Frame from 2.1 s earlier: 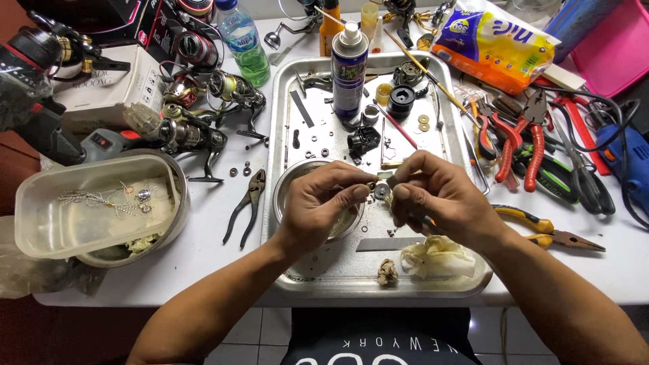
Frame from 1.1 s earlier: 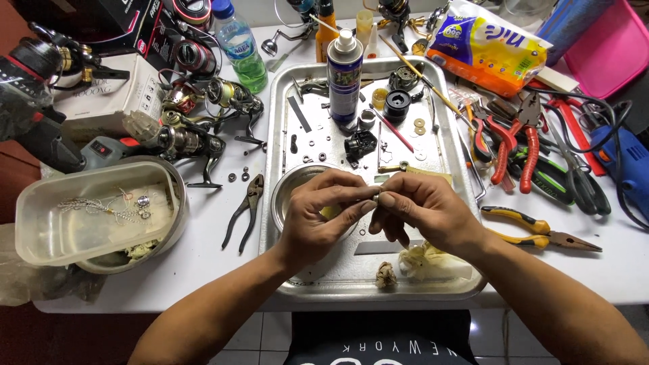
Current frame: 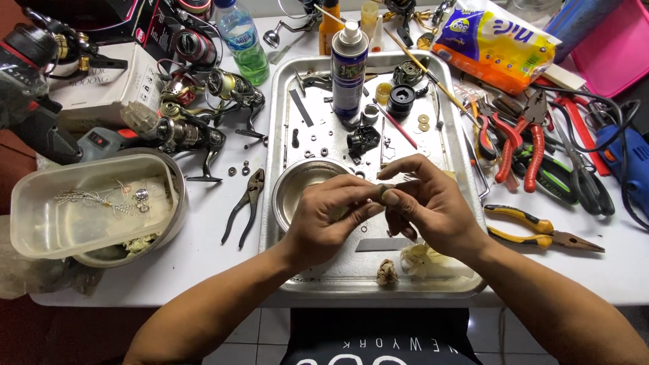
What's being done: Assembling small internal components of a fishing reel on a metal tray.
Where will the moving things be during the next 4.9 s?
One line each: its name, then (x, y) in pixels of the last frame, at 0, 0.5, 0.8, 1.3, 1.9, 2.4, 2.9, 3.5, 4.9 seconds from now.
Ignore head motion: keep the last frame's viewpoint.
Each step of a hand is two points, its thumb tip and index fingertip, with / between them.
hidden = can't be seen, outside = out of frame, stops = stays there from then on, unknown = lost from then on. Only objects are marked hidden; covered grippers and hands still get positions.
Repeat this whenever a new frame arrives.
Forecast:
small dark sandpaper strip: (384, 190) (383, 199) (382, 204) (379, 206) (378, 208) (379, 203) (381, 206) (380, 204) (390, 223)
tiny metal reel roller: hidden hidden (376, 214) hidden hidden (375, 213) hidden hidden (385, 225)
left hand: (379, 205)/(387, 191) (376, 205)/(385, 199) (375, 208)/(384, 203) (377, 211)/(382, 211) (379, 214)/(386, 213) (375, 210)/(381, 207) (379, 209)/(385, 211) (380, 209)/(385, 211) (384, 220)/(390, 229)
right hand: (390, 196)/(383, 179) (385, 206)/(373, 190) (387, 210)/(374, 195) (387, 209)/(374, 194) (386, 211)/(377, 195) (385, 209)/(371, 195) (386, 210)/(371, 196) (383, 209)/(370, 193) (384, 230)/(384, 219)

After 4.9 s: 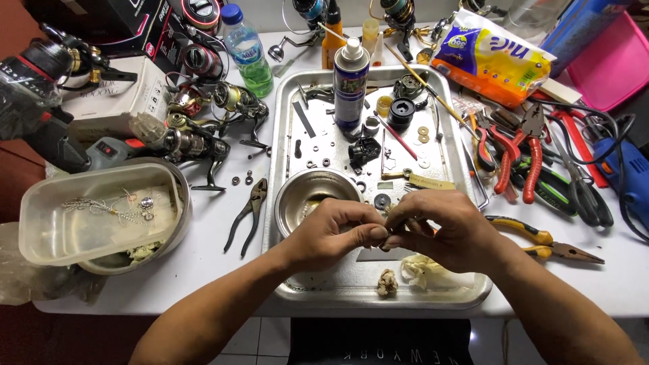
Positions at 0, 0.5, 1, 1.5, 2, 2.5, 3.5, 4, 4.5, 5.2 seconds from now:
small dark sandpaper strip: (391, 232) (389, 226) (386, 219) (386, 215) (386, 214) (387, 215) (381, 210) stops
tiny metal reel roller: (386, 234) (385, 228) (383, 222) (381, 217) (379, 214) (379, 217) (374, 212) stops
left hand: (385, 229)/(391, 238) (382, 218)/(384, 228) (382, 212)/(381, 222) (377, 219)/(384, 216) (373, 215)/(378, 217) (373, 221)/(381, 216) (371, 213)/(377, 211) (366, 213)/(370, 212) (366, 214)/(370, 211) (366, 213)/(375, 206)
right hand: (386, 238)/(385, 228) (385, 219)/(377, 218) (381, 216)/(380, 216) (382, 215)/(379, 214) (383, 212)/(379, 210) (383, 212)/(383, 213) (383, 205)/(377, 205) stops

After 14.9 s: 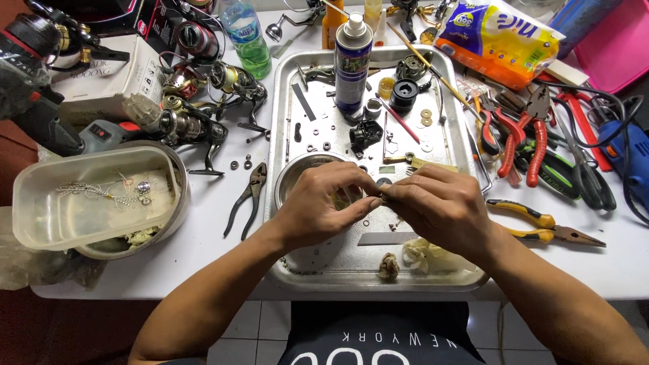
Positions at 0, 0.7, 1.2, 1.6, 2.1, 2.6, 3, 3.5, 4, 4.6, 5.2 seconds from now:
small dark sandpaper strip: (385, 196) (384, 190) (383, 189) (383, 186) (397, 179) (388, 196) (397, 182) (412, 173) (393, 190) (397, 188) (406, 182)
tiny metal reel roller: (381, 199) (381, 193) (378, 191) (378, 190) (369, 181) (374, 186) (375, 188) (375, 185) (377, 186) (373, 189) (378, 193)
left hand: (379, 201)/(379, 196) (378, 198)/(376, 189) (375, 197)/(377, 190) (375, 193)/(376, 187) (362, 175)/(371, 177) (365, 180)/(373, 182) (370, 191)/(375, 179) (369, 187)/(378, 179) (371, 188)/(380, 178) (366, 192)/(375, 181) (370, 193)/(379, 185)
right hand: (384, 192)/(380, 197) (384, 190)/(379, 192) (391, 187)/(381, 190) (395, 183)/(384, 184) (404, 179)/(396, 182) (392, 197)/(395, 208) (408, 184)/(398, 198) (412, 181)/(399, 169) (401, 195)/(395, 205) (412, 185)/(396, 177) (413, 179)/(397, 180)

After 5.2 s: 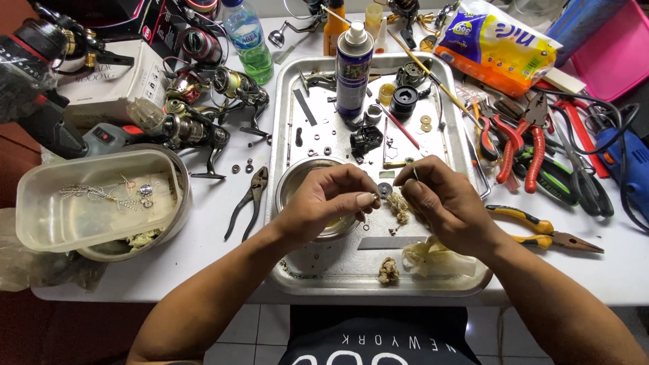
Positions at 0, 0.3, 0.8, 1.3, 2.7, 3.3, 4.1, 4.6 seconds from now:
small dark sandpaper strip: (405, 187) (414, 184) (402, 194) (397, 193) (396, 191) (385, 190) stops
tiny metal reel roller: (377, 198) (381, 204) (388, 218) (384, 209) (378, 198) (377, 186) (379, 188) (381, 190)
left hand: (370, 198)/(379, 190) (376, 206)/(386, 196) (384, 224)/(394, 212) (378, 215)/(383, 205) (375, 203)/(384, 191) (372, 189)/(377, 180) (374, 190)/(381, 180) (375, 191)/(381, 183)
right hand: (412, 183)/(396, 185) (422, 188)/(397, 187) (409, 192)/(387, 187) (389, 209)/(393, 182) (388, 192)/(382, 184) (391, 193)/(384, 188) (392, 198)/(382, 198) (393, 200)/(382, 197)

